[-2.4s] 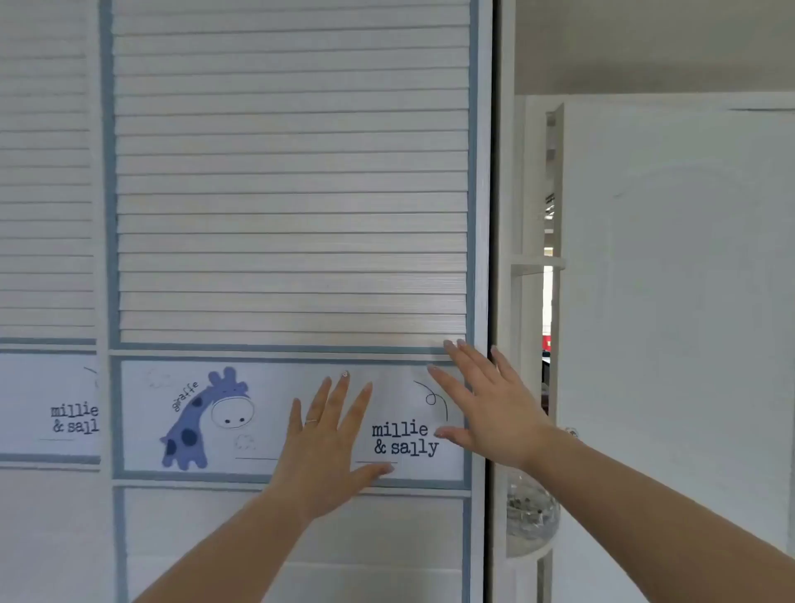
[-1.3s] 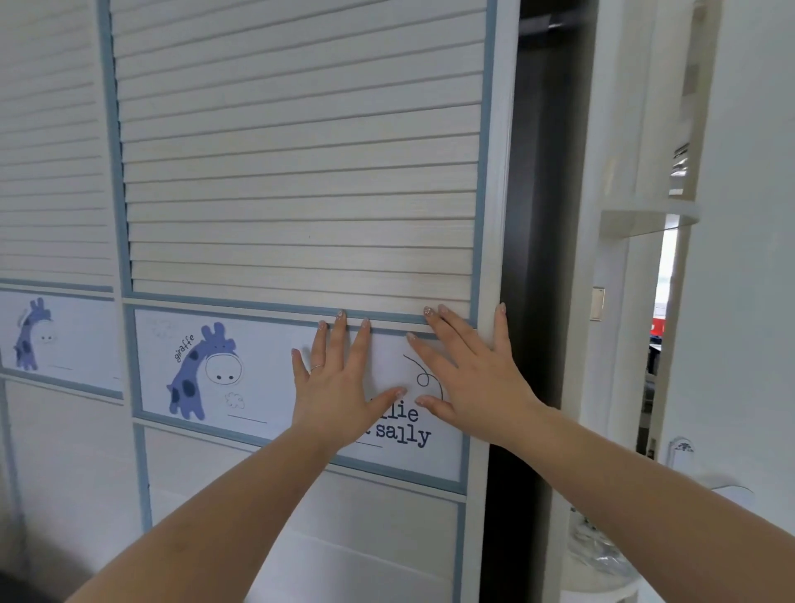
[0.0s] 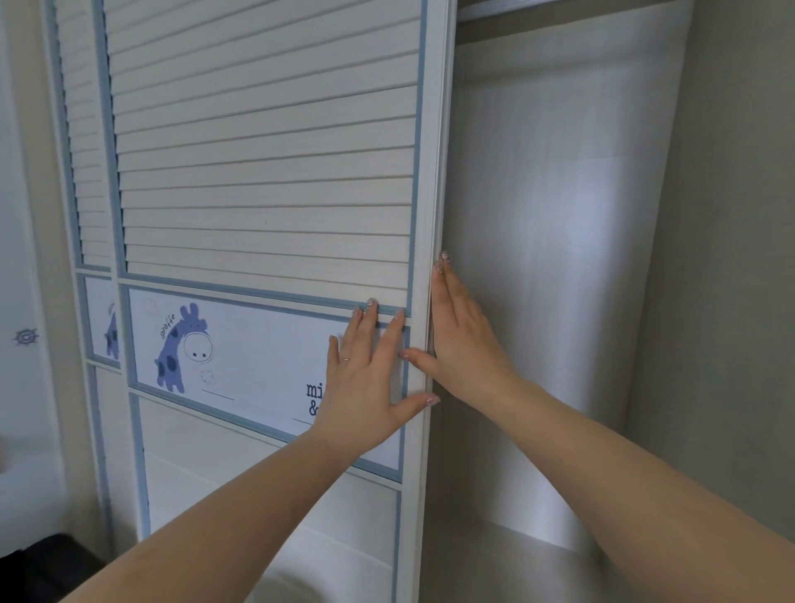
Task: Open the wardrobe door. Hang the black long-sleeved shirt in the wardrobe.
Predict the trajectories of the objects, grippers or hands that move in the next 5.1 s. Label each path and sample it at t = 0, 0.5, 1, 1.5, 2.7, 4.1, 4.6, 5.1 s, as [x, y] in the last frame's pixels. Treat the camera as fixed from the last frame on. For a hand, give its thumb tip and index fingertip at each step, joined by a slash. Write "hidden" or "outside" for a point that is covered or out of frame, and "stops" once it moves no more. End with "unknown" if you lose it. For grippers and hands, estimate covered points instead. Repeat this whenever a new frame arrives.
white louvered sliding wardrobe door: [263, 255] [221, 255] [195, 251] [178, 247] [184, 258] hidden hidden hidden
left hand: [437, 388]/[397, 307] [366, 367]/[325, 298] [307, 355]/[271, 289] [276, 351]/[240, 288] [211, 374]/[215, 361] unknown
right hand: [396, 346]/[440, 263] [331, 347]/[365, 276] [275, 336]/[303, 274] [245, 331]/[269, 270] [246, 355]/[241, 318] unknown

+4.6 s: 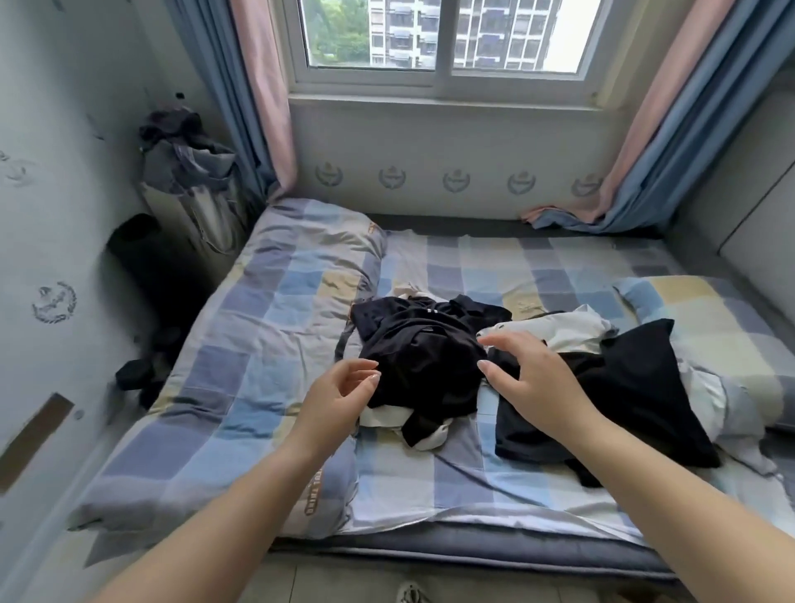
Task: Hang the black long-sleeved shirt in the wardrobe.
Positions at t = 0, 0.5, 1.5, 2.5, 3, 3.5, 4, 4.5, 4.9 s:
black long-sleeved shirt: [422, 361] [422, 361] [417, 358] [459, 312] [514, 338] outside hidden hidden hidden
left hand: [378, 377]/[381, 368] [402, 320]/[404, 316] [408, 356]/[402, 357] [425, 242]/[439, 258] [534, 205]/[554, 199] outside unknown
right hand: [478, 364]/[473, 341] [472, 317]/[472, 308] [443, 354]/[450, 348] [544, 290]/[530, 285] [717, 312]/[704, 293] unknown

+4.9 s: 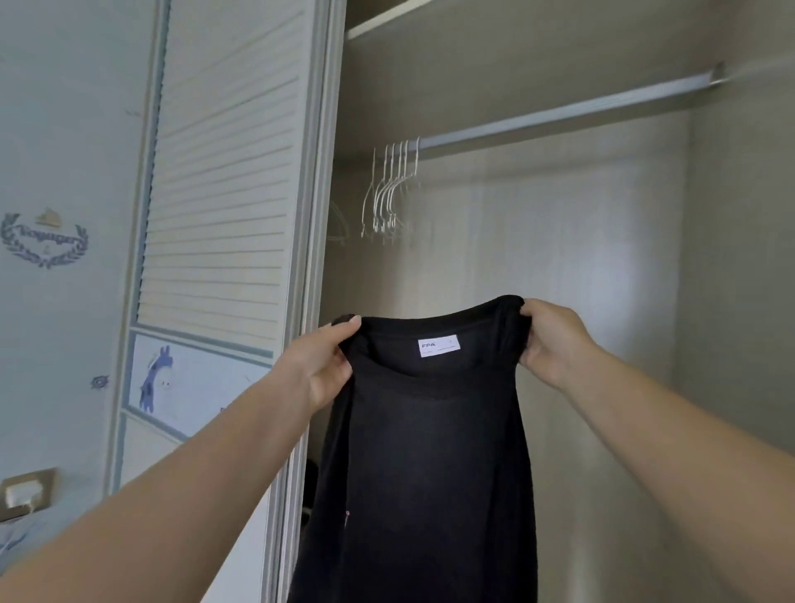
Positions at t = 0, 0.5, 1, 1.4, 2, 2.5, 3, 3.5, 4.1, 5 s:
black long-sleeved shirt: [429, 472] [423, 388] [437, 324] [395, 299] [369, 280] [378, 285] [403, 334] [430, 430] [421, 475] [392, 457]
white wire hanger: [409, 199] [409, 199] [409, 199] [409, 199] [407, 199] [411, 194] [455, 227] [451, 335] [466, 371] [460, 371]
left hand: [364, 323]/[369, 324] [368, 286]/[377, 298] [380, 223]/[387, 233] [392, 209]/[400, 218] [377, 202]/[384, 215] [386, 216]/[390, 222] [422, 246]/[424, 251] [446, 326]/[440, 329] [423, 369]/[429, 374] [390, 368]/[400, 368]
right hand: [514, 322]/[502, 307] [504, 285]/[491, 276] [468, 234]/[471, 246] [420, 222]/[441, 238] [392, 189]/[394, 208] [411, 192]/[402, 189] [446, 244]/[436, 252] [497, 331]/[497, 350] [531, 378]/[511, 381] [538, 383]/[524, 391]

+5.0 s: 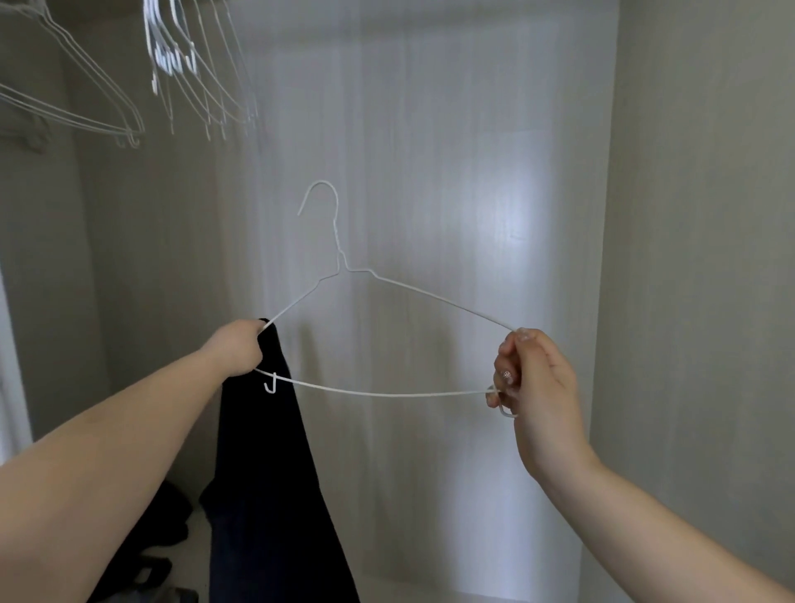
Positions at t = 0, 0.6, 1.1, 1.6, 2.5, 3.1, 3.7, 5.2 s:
black long-sleeved shirt: [271, 491] [341, 473] [336, 467] [328, 481] [341, 482] [380, 481] [426, 457] [703, 215]
white wire hanger: [366, 336] [371, 361] [364, 357] [356, 347] [309, 358] [373, 345] [417, 305] outside
left hand: [244, 347]/[262, 342] [364, 320]/[366, 318] [356, 281]/[335, 303] [350, 266]/[329, 290] [299, 299]/[301, 313] [380, 294]/[381, 306] [354, 288]/[331, 300] outside
right hand: [512, 341]/[499, 362] [497, 366]/[480, 387] [422, 427]/[405, 383] [338, 464]/[330, 391] [446, 392]/[460, 400] [437, 351]/[449, 363] [509, 326]/[501, 312] outside

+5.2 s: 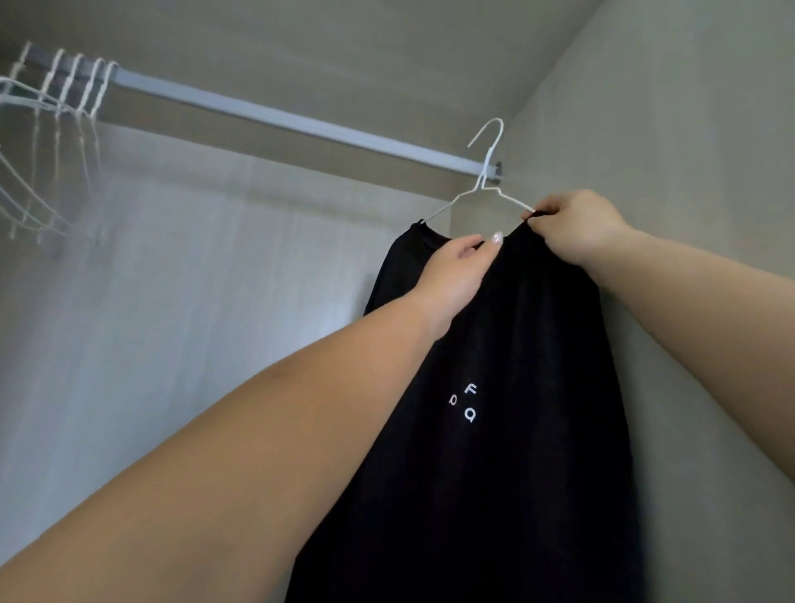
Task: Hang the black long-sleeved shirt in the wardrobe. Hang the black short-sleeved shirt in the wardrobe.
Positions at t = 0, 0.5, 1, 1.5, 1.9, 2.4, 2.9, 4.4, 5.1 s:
black long-sleeved shirt: [497, 429] [490, 420] [484, 412] [491, 447] [491, 447] hidden hidden hidden hidden
white wire hanger: [482, 218] [489, 222] [494, 226] [537, 239] [537, 239] hidden hidden hidden hidden

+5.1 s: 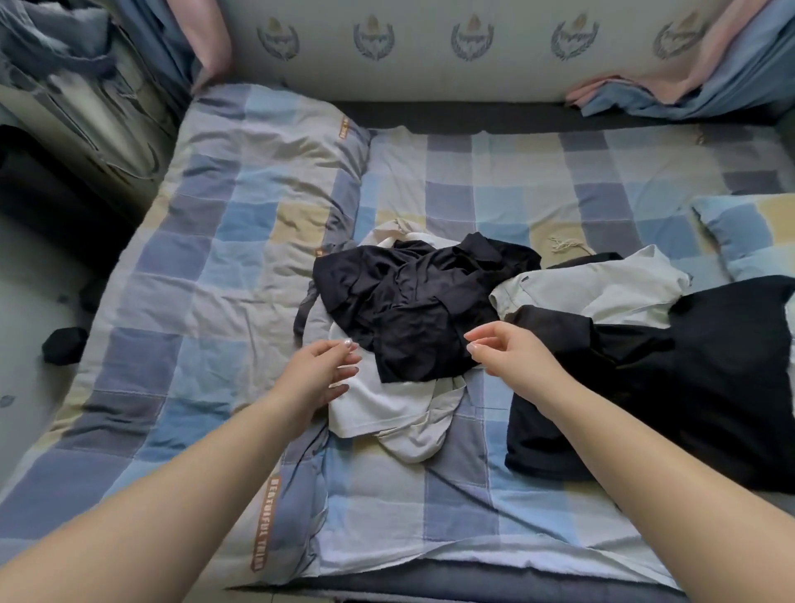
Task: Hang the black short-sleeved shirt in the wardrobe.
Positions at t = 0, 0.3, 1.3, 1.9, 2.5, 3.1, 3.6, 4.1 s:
black short-sleeved shirt: [429, 311] [429, 311] [421, 306] [446, 313] [503, 262] [668, 424] hidden hidden
left hand: [349, 339]/[358, 345] [360, 325]/[367, 331] [367, 304]/[368, 301] [519, 226]/[536, 203] unknown
right hand: [467, 342]/[462, 337] [432, 339]/[430, 333] [454, 341]/[454, 341] [514, 195]/[520, 208] [540, 342]/[572, 281] unknown

